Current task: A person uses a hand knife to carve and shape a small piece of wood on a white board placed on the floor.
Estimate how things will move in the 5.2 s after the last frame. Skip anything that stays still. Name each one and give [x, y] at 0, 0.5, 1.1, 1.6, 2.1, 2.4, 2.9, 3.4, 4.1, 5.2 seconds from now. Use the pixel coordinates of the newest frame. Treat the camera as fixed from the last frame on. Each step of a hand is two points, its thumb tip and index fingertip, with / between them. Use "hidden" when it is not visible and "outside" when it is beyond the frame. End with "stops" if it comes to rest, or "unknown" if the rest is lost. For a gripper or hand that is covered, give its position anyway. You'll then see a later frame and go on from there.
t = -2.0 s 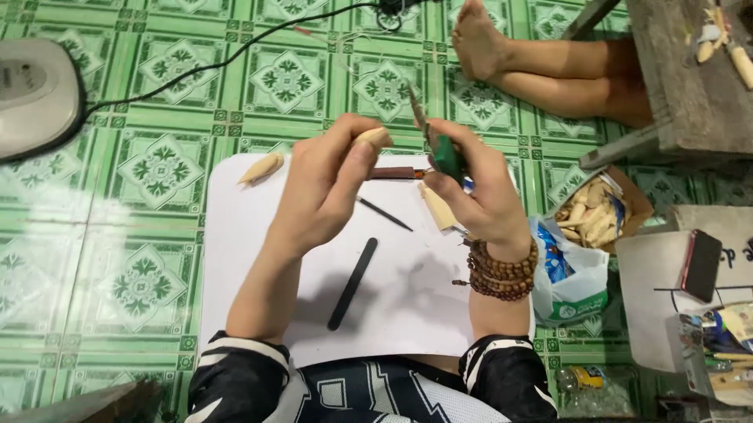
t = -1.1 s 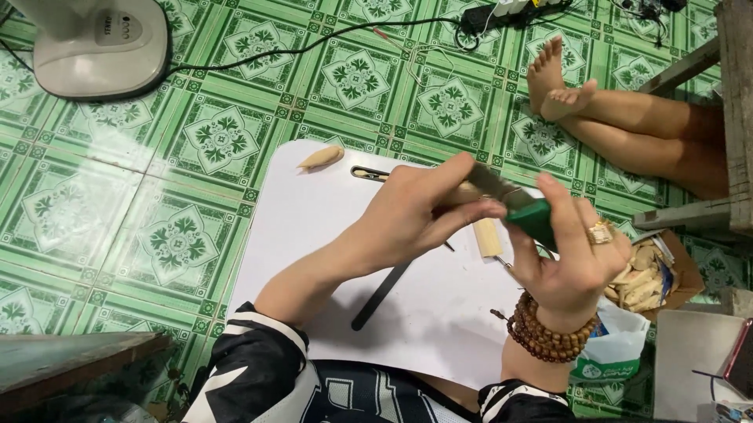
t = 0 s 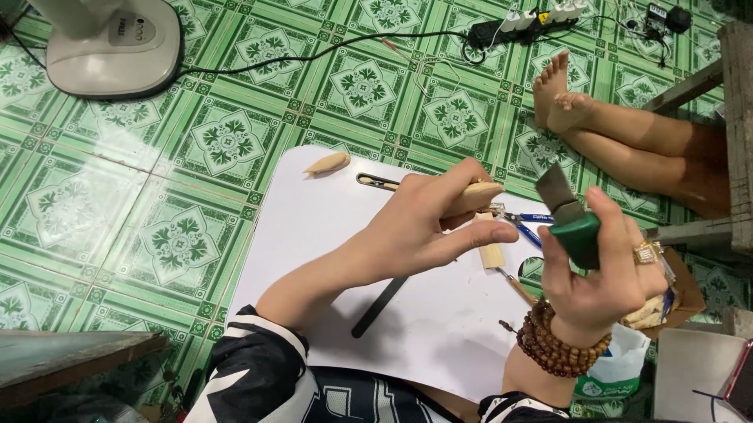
green-handled carving knife: [571, 221] [512, 221] [510, 222] [511, 226] [543, 215] [530, 225] [530, 227] [518, 227] [526, 222] [550, 235]
small tapered wood piece: [479, 193] [499, 199] [489, 198] [483, 206] [472, 187] [477, 187] [471, 203] [490, 192] [499, 192] [515, 207]
left hand: [512, 235]/[475, 208] [504, 228]/[498, 213] [508, 241]/[481, 213] [506, 238]/[469, 219] [508, 225]/[497, 190] [504, 225]/[505, 189] [499, 229]/[498, 202] [501, 240]/[505, 193] [502, 227]/[513, 186] [512, 218]/[533, 196]
right hand: [544, 228]/[598, 196] [507, 244]/[543, 193] [503, 241]/[531, 196] [503, 235]/[530, 201] [516, 230]/[564, 187] [516, 253]/[554, 202] [521, 248]/[566, 206] [511, 247]/[543, 200] [520, 237]/[555, 194] [521, 213]/[532, 212]

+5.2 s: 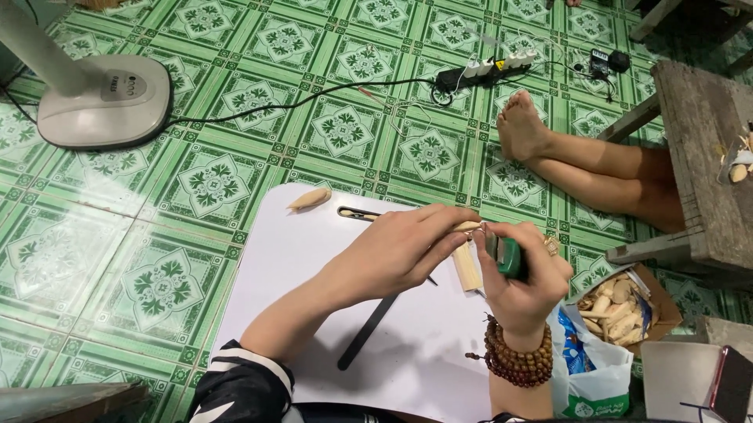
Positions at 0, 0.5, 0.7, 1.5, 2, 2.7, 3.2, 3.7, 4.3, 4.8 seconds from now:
green-handled carving knife: [502, 249] [493, 246] [489, 247] [493, 249] [487, 229] [509, 221] [477, 226] [513, 234] [472, 237] [510, 229]
small tapered wood piece: [467, 226] [465, 228] [465, 228] [462, 232] [442, 214] [435, 214] [457, 207] [443, 204] [450, 214] [434, 209]
left hand: [465, 235]/[483, 215] [462, 238]/[469, 226] [460, 239]/[461, 237] [460, 240]/[469, 230] [452, 232]/[470, 207] [455, 229]/[443, 221] [460, 233]/[458, 208] [440, 218]/[464, 197] [454, 243]/[461, 216] [455, 240]/[441, 219]
right hand: [477, 231]/[485, 230] [473, 238]/[484, 234] [471, 239]/[486, 236] [470, 241]/[484, 235] [484, 254]/[485, 212] [495, 237]/[525, 207] [472, 247]/[500, 208] [505, 257]/[507, 215] [471, 254]/[490, 217] [502, 252]/[523, 211]

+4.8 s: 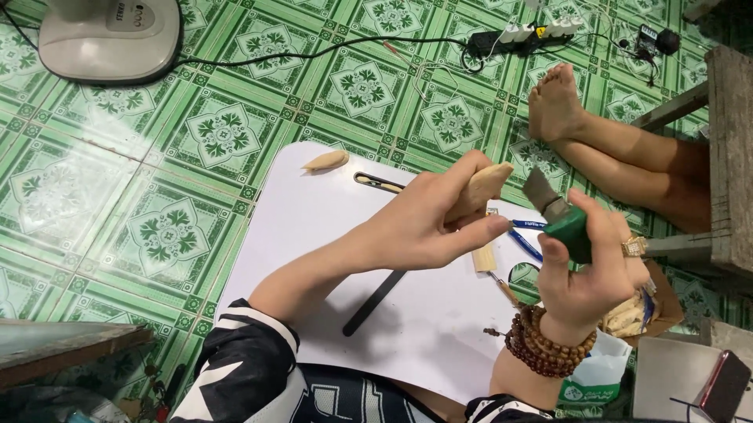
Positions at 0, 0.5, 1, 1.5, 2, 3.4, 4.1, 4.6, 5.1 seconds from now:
green-handled carving knife: [558, 215] [523, 220] [515, 218] [570, 205] [520, 218] [521, 221] [543, 215] [611, 213] [517, 214]
small tapered wood piece: [484, 186] [491, 193] [496, 189] [474, 196] [500, 186] [500, 194] [480, 186] [466, 183] [502, 182]
left hand: [505, 223]/[489, 197] [502, 229]/[494, 202] [504, 234]/[506, 197] [507, 219]/[458, 208] [508, 234]/[510, 194] [502, 227]/[509, 194] [509, 224]/[490, 194] [499, 205]/[469, 195] [501, 222]/[519, 186]
right hand: [547, 239]/[574, 197] [523, 239]/[552, 197] [513, 241]/[535, 197] [553, 226]/[603, 191] [518, 242]/[537, 197] [516, 242]/[549, 199] [533, 240]/[570, 198] [582, 236]/[630, 199] [513, 237]/[541, 191]

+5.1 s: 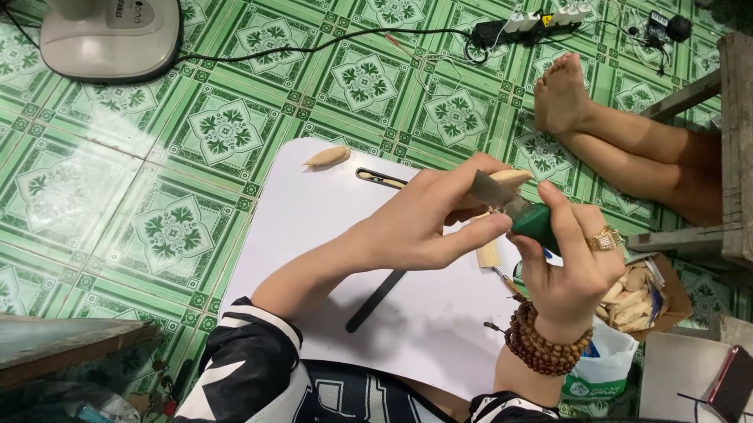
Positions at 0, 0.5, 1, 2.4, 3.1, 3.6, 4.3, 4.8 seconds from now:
green-handled carving knife: [521, 211] [591, 208] [520, 212] [656, 211] [528, 226] [574, 221] [524, 232] [514, 235]
small tapered wood piece: [505, 180] [476, 192] [512, 180] [496, 200] [516, 197] [494, 196] [502, 203] [496, 208]
left hand: [504, 221]/[523, 184] [507, 219]/[458, 205] [508, 224]/[528, 176] [504, 231]/[510, 177] [505, 235]/[531, 176] [481, 194]/[518, 179] [514, 249]/[531, 196] [512, 247]/[507, 221]
right hand: [517, 235]/[546, 188] [568, 236]/[620, 193] [515, 235]/[547, 189] [618, 234]/[673, 195] [526, 250]/[549, 199] [562, 247]/[586, 197] [521, 254]/[540, 203] [505, 261]/[522, 212]

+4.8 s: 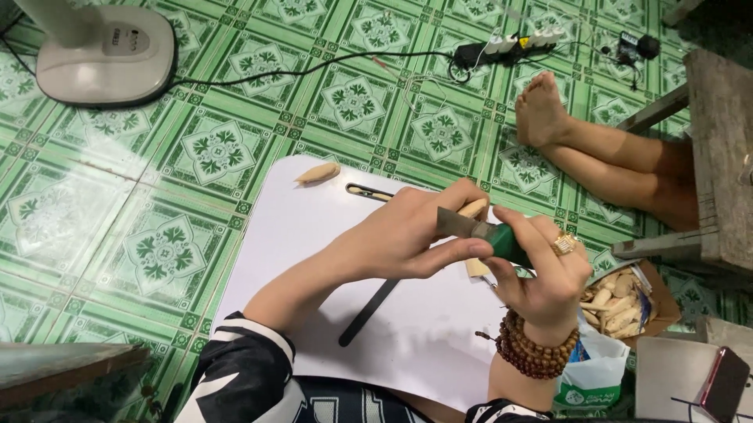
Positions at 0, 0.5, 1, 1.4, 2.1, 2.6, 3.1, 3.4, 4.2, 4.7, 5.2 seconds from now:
green-handled carving knife: [492, 235] [493, 238] [491, 242] [489, 240] [503, 234] [490, 232] [494, 230] [518, 218] [515, 225] [489, 226] [512, 220]
small tapered wood piece: [472, 209] [470, 210] [467, 214] [467, 216] [471, 208] [475, 201] [479, 200] [463, 198] [461, 196] [482, 197] [466, 205]
left hand: [489, 245]/[483, 221] [490, 248]/[480, 220] [487, 254]/[477, 224] [485, 254]/[472, 228] [494, 242]/[480, 230] [485, 247]/[507, 184] [482, 241]/[494, 195] [486, 240]/[487, 197] [481, 243]/[469, 207] [480, 235]/[498, 184] [483, 224]/[460, 215]
right hand: [484, 259]/[499, 213] [490, 266]/[498, 218] [485, 262]/[494, 216] [484, 262]/[499, 215] [490, 262]/[519, 212] [480, 256]/[502, 212] [492, 258]/[523, 209] [508, 242]/[542, 197] [508, 254]/[540, 206] [483, 253]/[513, 204] [504, 245]/[540, 202]

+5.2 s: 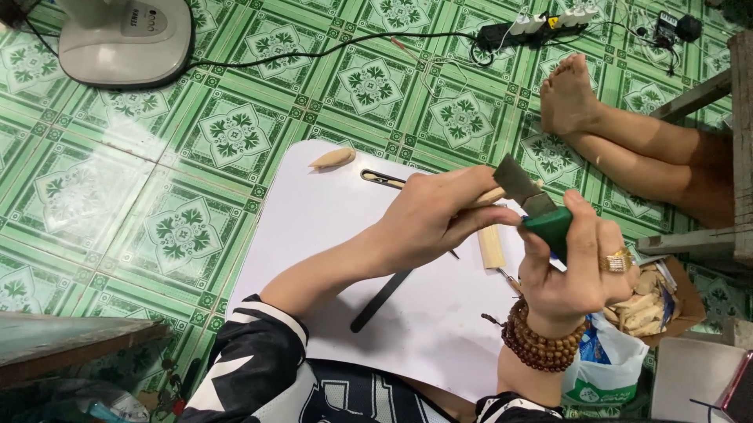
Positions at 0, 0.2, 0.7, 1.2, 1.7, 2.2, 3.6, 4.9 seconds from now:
green-handled carving knife: [541, 213] [548, 215] [520, 216] [556, 200] [519, 215] [543, 208] [520, 221] [526, 212]
small tapered wood piece: [492, 195] [492, 186] [510, 185] [489, 183] [508, 178] [495, 171] [506, 179] [511, 175]
left hand: [510, 217]/[484, 206] [507, 225]/[521, 177] [508, 225]/[524, 178] [493, 197]/[504, 181] [506, 215]/[534, 158] [498, 205]/[524, 138] [499, 216]/[522, 172] [502, 207]/[522, 163]
right hand: [532, 239]/[573, 194] [537, 244]/[575, 197] [513, 241]/[545, 195] [542, 225]/[579, 187] [510, 237]/[541, 193] [533, 236]/[565, 189] [513, 247]/[544, 201] [517, 236]/[552, 195]

